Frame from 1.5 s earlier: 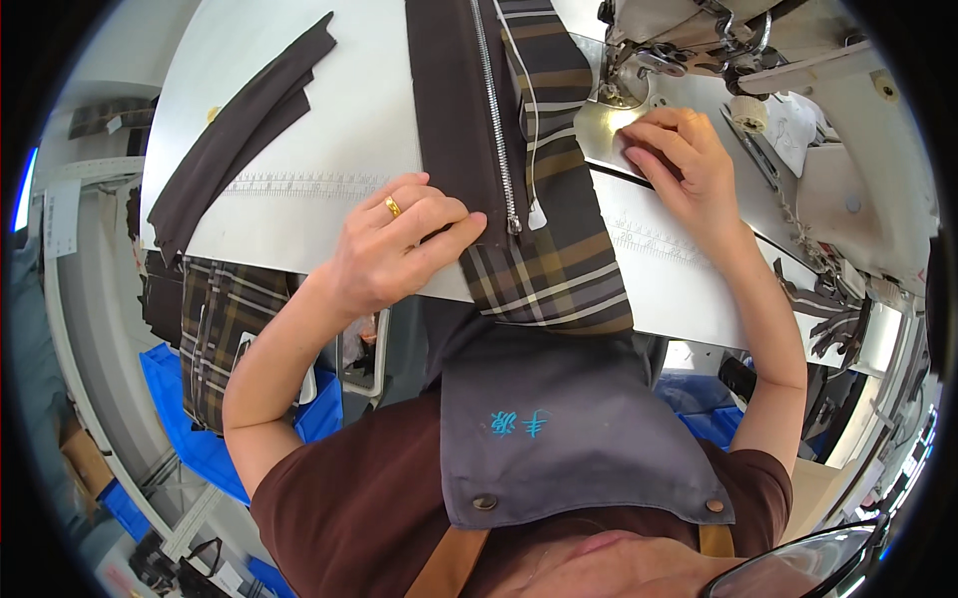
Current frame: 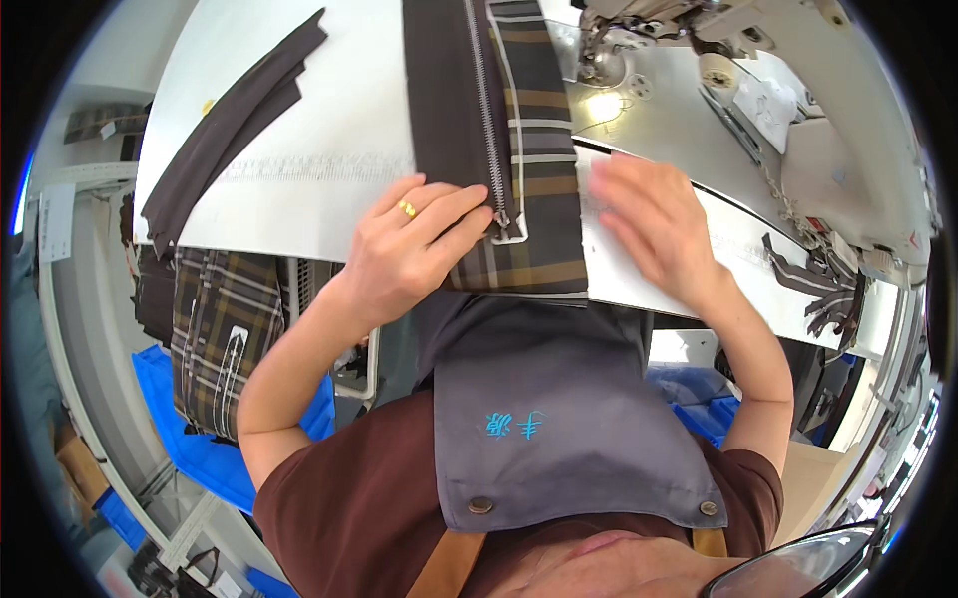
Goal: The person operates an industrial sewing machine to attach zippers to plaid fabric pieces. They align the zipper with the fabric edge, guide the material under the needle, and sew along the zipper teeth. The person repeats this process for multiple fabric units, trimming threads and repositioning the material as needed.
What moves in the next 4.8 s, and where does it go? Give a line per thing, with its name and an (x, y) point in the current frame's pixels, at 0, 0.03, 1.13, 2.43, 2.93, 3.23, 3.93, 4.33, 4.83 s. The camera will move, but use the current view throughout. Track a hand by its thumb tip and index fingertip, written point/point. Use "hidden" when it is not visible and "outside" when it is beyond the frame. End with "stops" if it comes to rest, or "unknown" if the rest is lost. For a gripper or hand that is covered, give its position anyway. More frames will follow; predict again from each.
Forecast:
plaid fabric panel with zipper and dark facing: (497, 147) (499, 144) (530, 122) (560, 132) (572, 122) stops
left hand: (466, 232)/(484, 209) (465, 231)/(482, 208) (467, 184)/(480, 172) (525, 196)/(549, 179) (516, 164)/(538, 148) (527, 124)/(544, 110) (545, 95)/(558, 81) (561, 119)/(581, 73) (550, 72)/(575, 56)
right hand: (602, 231)/(596, 190) (603, 211)/(600, 161) (589, 111)/(580, 83) (628, 100)/(620, 76) (609, 139)/(608, 100) (609, 129)/(613, 111) (600, 146)/(596, 107) (602, 145)/(596, 108) (590, 145)/(586, 103)

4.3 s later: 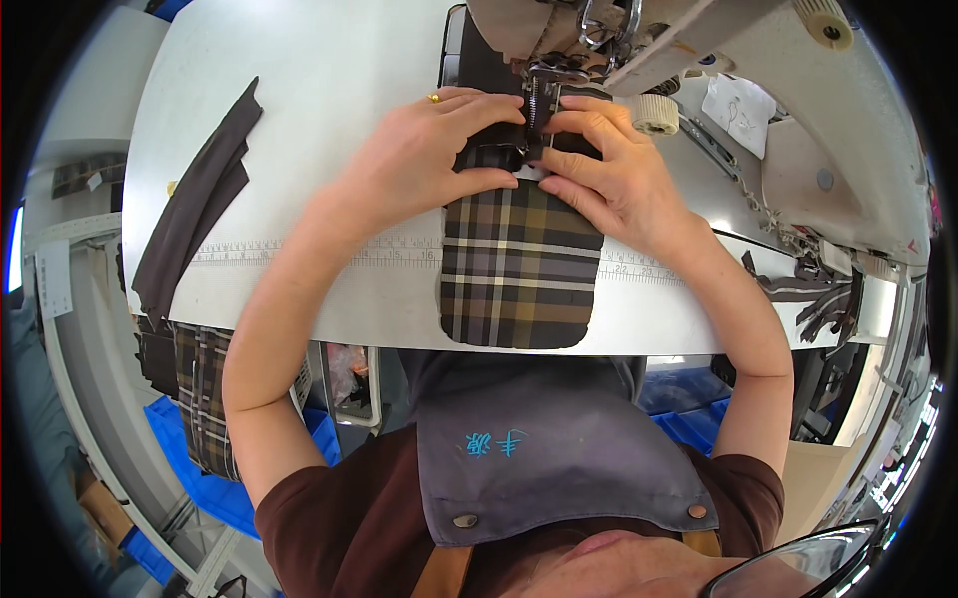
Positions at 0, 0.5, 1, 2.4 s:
left hand: (503, 166)/(519, 110) (486, 114)/(512, 90) (507, 110)/(507, 91) (499, 133)/(523, 112)

